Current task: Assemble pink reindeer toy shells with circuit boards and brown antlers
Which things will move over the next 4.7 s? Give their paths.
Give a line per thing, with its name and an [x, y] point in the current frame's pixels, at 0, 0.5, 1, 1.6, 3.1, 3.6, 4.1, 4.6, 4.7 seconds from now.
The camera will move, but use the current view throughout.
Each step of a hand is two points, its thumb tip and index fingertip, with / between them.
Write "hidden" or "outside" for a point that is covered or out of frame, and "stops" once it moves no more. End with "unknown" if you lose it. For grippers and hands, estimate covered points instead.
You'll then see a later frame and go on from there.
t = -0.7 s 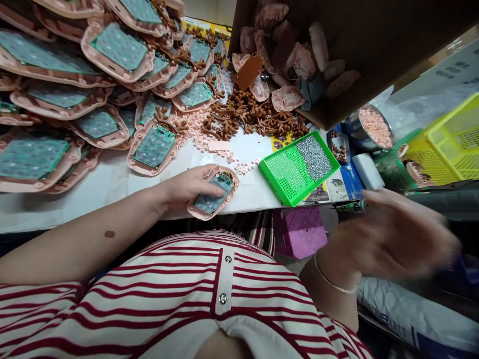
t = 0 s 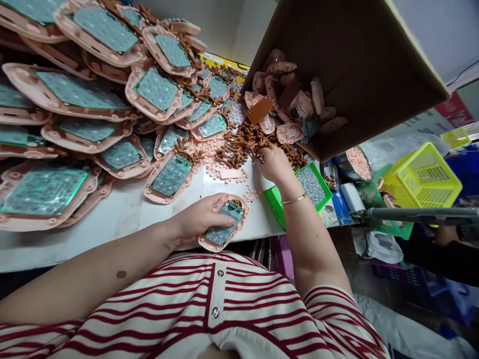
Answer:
pink toy shell with fitted circuit board: [223, 222] [221, 216] [211, 226] [215, 214] [219, 215] [219, 218] stops
brown plastic antler: hidden [266, 161] [234, 226] [234, 207] [231, 187] [233, 192] [230, 197] stops
brown plastic antler: hidden [271, 162] [237, 229] hidden [246, 196] [244, 200] [240, 195] stops
left hand: [241, 223]/[243, 210] [239, 216]/[239, 201] [224, 226]/[225, 204] [232, 209]/[230, 191] [234, 217]/[236, 199] [233, 222]/[233, 211] stops
right hand: [258, 158]/[258, 157] [262, 163]/[267, 162] [236, 212]/[230, 211] [241, 206]/[238, 203] [242, 197]/[244, 188] [248, 190]/[242, 180] [236, 196]/[238, 191] stops

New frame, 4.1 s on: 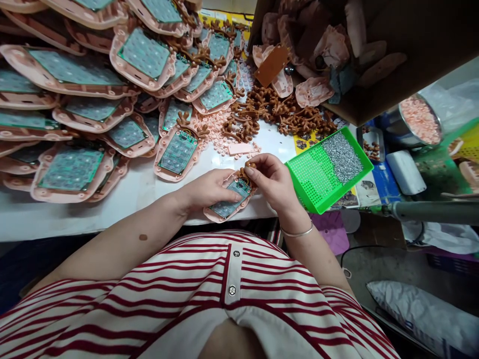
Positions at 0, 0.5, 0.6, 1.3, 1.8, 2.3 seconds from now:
brown plastic antler: [241, 173] [241, 174] [240, 174] [240, 174] [241, 163] [241, 160]
left hand: [244, 201]/[247, 192] [244, 201]/[246, 191] [243, 201]/[246, 192] [243, 200]/[246, 192] [243, 196]/[246, 187] [245, 194]/[249, 176]
right hand: [245, 169]/[250, 165] [245, 170]/[250, 167] [243, 172]/[248, 168] [243, 170]/[250, 167] [257, 168]/[252, 163] [243, 177]/[255, 155]

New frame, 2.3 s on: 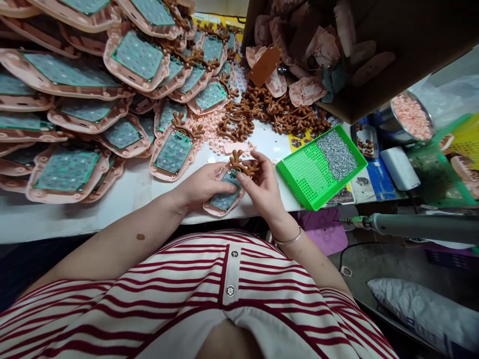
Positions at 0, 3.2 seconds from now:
pink toy shell with fitted circuit board: [225, 191] [188, 161]
brown plastic antler: [236, 159] [192, 133]
left hand: [241, 192]/[244, 174] [241, 166]/[253, 158]
right hand: [237, 174]/[249, 153] [311, 91]/[330, 93]

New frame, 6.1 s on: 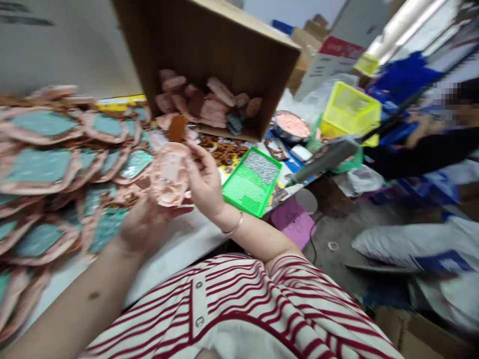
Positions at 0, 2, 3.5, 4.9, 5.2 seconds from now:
pink toy shell: [170, 175] [155, 246] [194, 233] [211, 242] [215, 243]
teal circuit board with wired speaker: hidden [205, 213] [222, 253] [229, 251] [232, 253]
left hand: [155, 187]/[182, 181] [72, 259]/[179, 211] [176, 219]/[204, 201] [205, 234]/[222, 211] [213, 235]/[223, 213]
right hand: [187, 157]/[185, 141] [191, 236]/[175, 203] [196, 232]/[205, 213] [215, 232]/[214, 218] [218, 240]/[222, 231]

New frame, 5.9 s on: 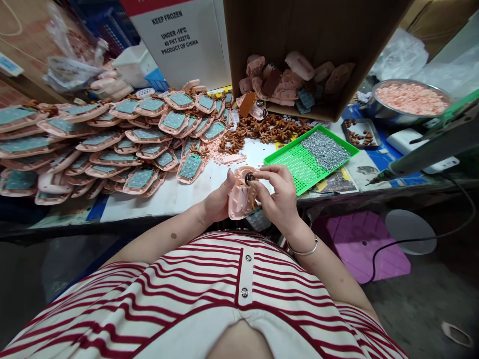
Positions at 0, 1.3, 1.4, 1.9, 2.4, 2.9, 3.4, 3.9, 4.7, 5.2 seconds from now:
pink toy shell: [241, 193] [217, 178] [222, 189] [212, 176] [227, 206] [226, 205] [231, 205] stops
teal circuit board with wired speaker: [259, 216] [240, 197] [239, 205] [233, 196] [244, 171] [248, 173] [245, 173] [245, 176] [243, 177] [242, 187]
left hand: [230, 168]/[258, 174] [228, 163]/[230, 164] [234, 173]/[236, 177] [215, 155]/[220, 152] [236, 184]/[242, 192] [241, 194]/[241, 192] [239, 191]/[241, 190] stops
right hand: [252, 182]/[250, 175] [245, 196]/[239, 183] [243, 202]/[237, 186] [231, 204]/[233, 171] [247, 172]/[247, 149] [248, 167]/[249, 161] [239, 179]/[247, 161] [241, 180]/[247, 168] [241, 176]/[241, 176] [243, 191]/[239, 188]

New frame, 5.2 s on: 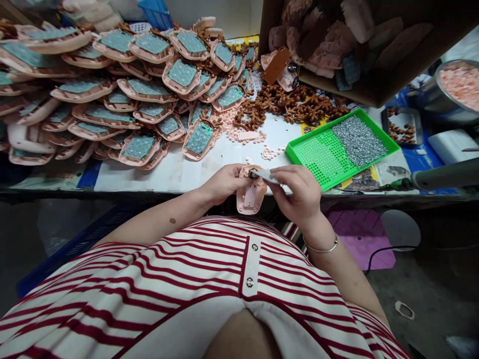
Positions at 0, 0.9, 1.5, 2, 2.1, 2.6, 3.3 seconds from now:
grey electric screwdriver: [445, 176] [445, 176] [445, 176] [445, 176] [445, 176] [445, 176] outside
pink toy shell: [251, 191] [252, 187] [247, 189] [249, 183] [250, 181] [270, 179] [286, 181]
teal circuit board with wired speaker: [268, 177] [254, 188] [249, 190] [249, 183] [251, 182] [270, 180] [286, 181]
left hand: [261, 183]/[263, 176] [262, 176]/[264, 170] [252, 181]/[256, 176] [255, 181]/[256, 173] [256, 181]/[261, 168] [283, 182]/[284, 171] [301, 182]/[299, 172]
right hand: [268, 183]/[264, 179] [255, 201]/[249, 200] [241, 210]/[245, 200] [239, 201]/[252, 166] [240, 199]/[254, 164] [314, 189]/[367, 164] [393, 137]/[417, 113]

